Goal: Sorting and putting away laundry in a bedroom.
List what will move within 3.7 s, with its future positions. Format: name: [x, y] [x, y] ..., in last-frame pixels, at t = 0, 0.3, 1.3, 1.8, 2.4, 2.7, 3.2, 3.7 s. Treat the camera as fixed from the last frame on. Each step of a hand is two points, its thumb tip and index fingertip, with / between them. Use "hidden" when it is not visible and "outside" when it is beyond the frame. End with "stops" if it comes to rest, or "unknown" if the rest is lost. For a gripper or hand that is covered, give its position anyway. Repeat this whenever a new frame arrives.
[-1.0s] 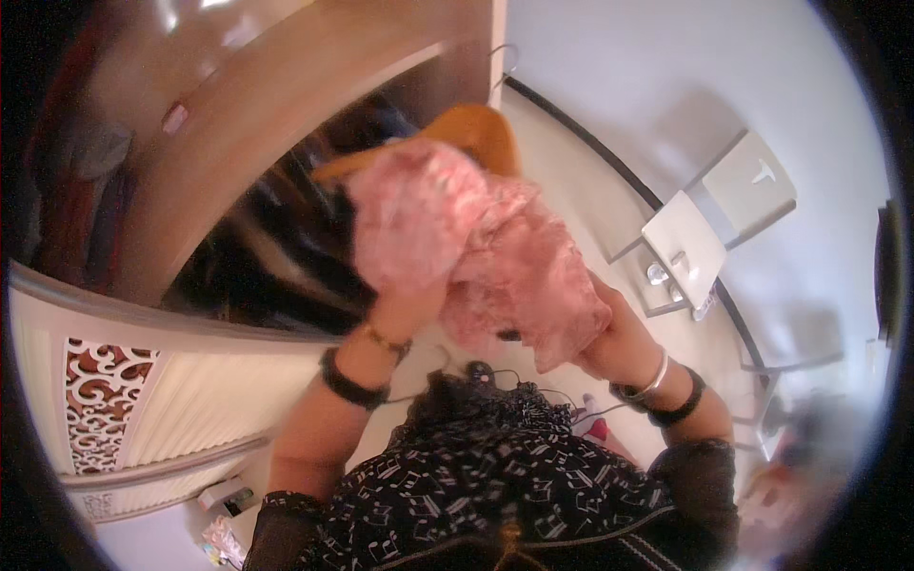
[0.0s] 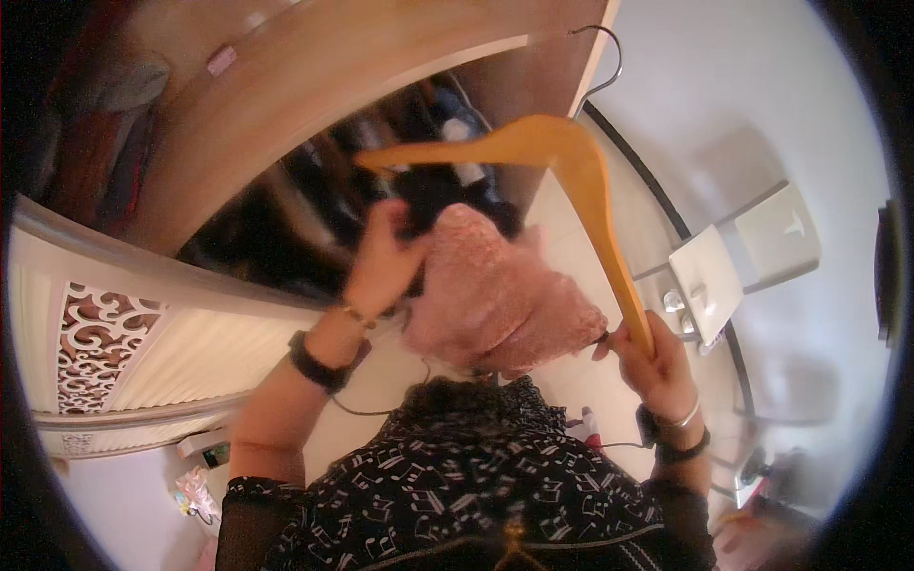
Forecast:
wooden clothes hanger: [560, 143] [595, 143] [576, 146] [622, 164] [472, 119] [439, 109] [421, 123] hidden
pink lace garment: [493, 297] [505, 277] [542, 266] [566, 305] [503, 237] [456, 193] [455, 202] [455, 202]
left hand: [425, 229]/[409, 201] [422, 182]/[407, 193] [586, 331]/[593, 320] [479, 203]/[463, 191] [366, 381]/[364, 362] [318, 443]/[316, 430] [361, 390]/[360, 373] [506, 324]/[520, 322]
right hand: [620, 340]/[620, 336] [642, 338]/[640, 334] [604, 324]/[603, 319] [647, 347]/[644, 340] [535, 213]/[539, 200] [445, 132]/[457, 130] [478, 245]/[483, 218] [585, 392]/[584, 390]

